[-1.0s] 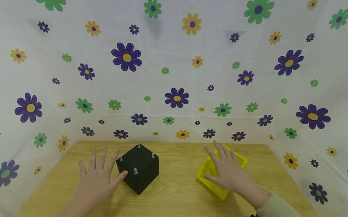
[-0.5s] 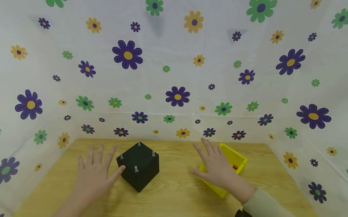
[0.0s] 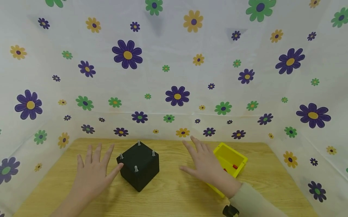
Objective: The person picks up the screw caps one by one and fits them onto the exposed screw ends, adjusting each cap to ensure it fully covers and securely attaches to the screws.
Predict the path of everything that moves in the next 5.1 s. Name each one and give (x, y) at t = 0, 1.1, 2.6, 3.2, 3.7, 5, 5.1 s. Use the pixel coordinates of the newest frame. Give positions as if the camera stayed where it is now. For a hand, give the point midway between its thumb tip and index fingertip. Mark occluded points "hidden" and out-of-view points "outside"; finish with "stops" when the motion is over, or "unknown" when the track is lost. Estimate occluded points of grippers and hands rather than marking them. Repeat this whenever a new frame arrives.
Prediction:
black box with four screws: (139, 166) (139, 166) (138, 166) (139, 168) (140, 168) (146, 169) (146, 170)
left hand: (117, 152) (119, 153) (122, 155) (124, 156) (124, 156) (131, 153) (131, 153)
right hand: (176, 151) (161, 149) (150, 155) (151, 156) (151, 155) (154, 159) (155, 160)

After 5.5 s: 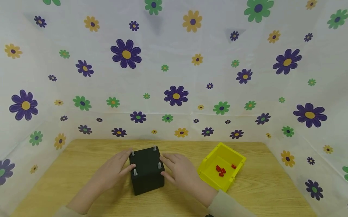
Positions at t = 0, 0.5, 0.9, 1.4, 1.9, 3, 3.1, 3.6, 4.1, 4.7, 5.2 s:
left hand: (132, 153) (136, 153) (138, 152) (138, 152) (138, 152) (137, 151) (138, 151) (144, 150) (152, 151) (165, 154) (175, 155)
right hand: (156, 161) (158, 164) (159, 166) (159, 167) (160, 167) (163, 169) (163, 169) (171, 168) (179, 163) (187, 162) (195, 160)

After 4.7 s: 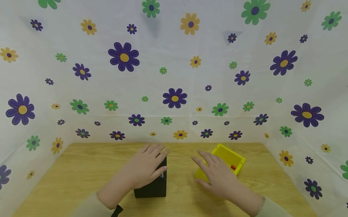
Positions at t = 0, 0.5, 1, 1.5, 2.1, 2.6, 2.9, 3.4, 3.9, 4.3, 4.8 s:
left hand: (164, 156) (174, 158) (181, 160) (188, 161) (196, 166) (200, 168) (202, 168) (203, 168) (201, 168) (200, 169) (197, 171)
right hand: (187, 164) (195, 161) (204, 163) (214, 163) (221, 163) (224, 165) (225, 166) (226, 167) (225, 167) (223, 168) (221, 168)

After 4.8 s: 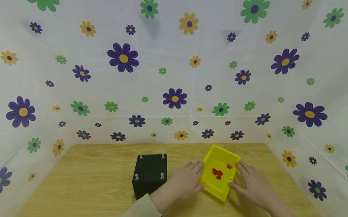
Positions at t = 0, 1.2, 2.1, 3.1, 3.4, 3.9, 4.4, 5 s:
yellow plastic bin: (217, 172) (210, 175) (204, 177) (198, 177) stops
left hand: (198, 172) (190, 180) (185, 186) (180, 189) (179, 189) (180, 189) (181, 187) (177, 171)
right hand: (222, 169) (215, 169) (209, 168) (203, 168) stops

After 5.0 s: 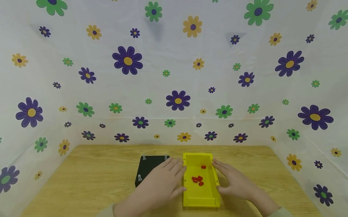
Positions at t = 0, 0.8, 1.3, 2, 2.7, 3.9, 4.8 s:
left hand: (181, 173) (167, 159) (155, 152) (141, 150) (140, 156) stops

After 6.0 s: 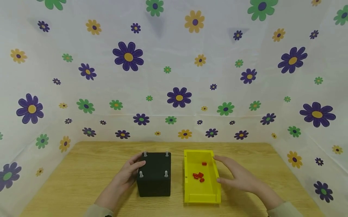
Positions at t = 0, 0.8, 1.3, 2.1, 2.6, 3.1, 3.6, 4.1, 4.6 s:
right hand: (207, 163) (200, 162) (196, 163) (189, 167) (189, 168) (189, 169) (187, 168) stops

